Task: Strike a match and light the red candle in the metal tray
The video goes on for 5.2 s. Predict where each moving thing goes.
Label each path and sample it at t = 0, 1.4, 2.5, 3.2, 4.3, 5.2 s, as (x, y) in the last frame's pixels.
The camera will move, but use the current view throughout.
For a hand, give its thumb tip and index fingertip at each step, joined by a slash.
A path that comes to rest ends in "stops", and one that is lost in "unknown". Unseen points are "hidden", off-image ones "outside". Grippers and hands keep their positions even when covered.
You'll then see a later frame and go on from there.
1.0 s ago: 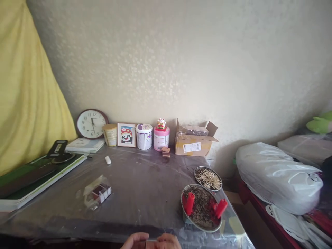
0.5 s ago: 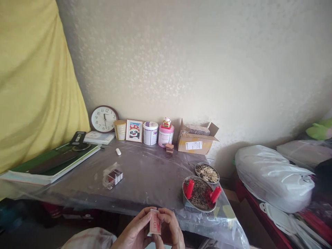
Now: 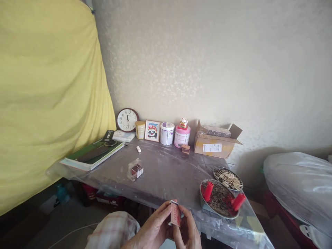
small red matchbox: (175, 214) (170, 231) (168, 228) (168, 226) (169, 219) (172, 218)
left hand: (171, 205)/(177, 202) (174, 226)/(180, 221) (173, 221)/(178, 216) (172, 219)/(176, 213) (173, 209)/(175, 207) (175, 207)/(175, 208)
right hand: (176, 221)/(179, 206) (177, 232)/(177, 238) (185, 227)/(178, 229) (185, 225)/(177, 222) (181, 220)/(180, 222) (168, 233)/(167, 238)

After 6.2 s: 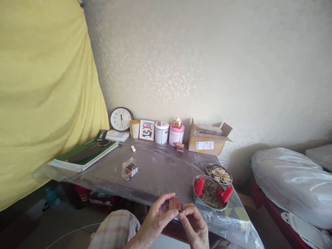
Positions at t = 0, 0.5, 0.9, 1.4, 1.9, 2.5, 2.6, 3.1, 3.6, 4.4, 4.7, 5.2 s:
small red matchbox: (174, 205) (174, 205) (176, 207) (177, 206) (175, 204) (171, 202) (170, 200) (164, 194) stops
wooden matchstick: hidden (183, 209) (186, 206) (185, 207) (194, 207) (208, 196) (212, 196) (215, 190) (211, 184) (207, 181) stops
left hand: (178, 210)/(177, 196) (177, 209)/(177, 198) (176, 211)/(178, 199) (176, 210)/(178, 202) (175, 203)/(176, 199) (170, 200)/(172, 198) (168, 198)/(170, 196) (161, 192)/(164, 191) stops
right hand: (181, 215)/(183, 218) (185, 211)/(187, 213) (194, 206)/(193, 205) (188, 212)/(187, 211) (195, 215)/(193, 213) (213, 204)/(214, 204) (217, 202)/(218, 202) (221, 194)/(222, 194) (216, 189)/(217, 189) (212, 184)/(213, 185) stops

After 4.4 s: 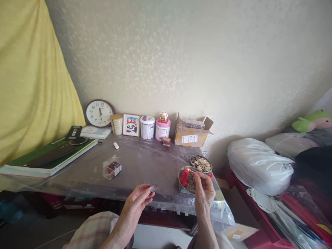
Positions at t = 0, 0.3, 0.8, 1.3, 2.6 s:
wooden matchstick: (191, 171) (191, 171) (191, 171) (192, 171) (207, 169)
right hand: (196, 174)/(197, 174) (195, 173)/(196, 174) (195, 173)/(196, 174) (195, 173)/(197, 174) (209, 167)/(209, 169)

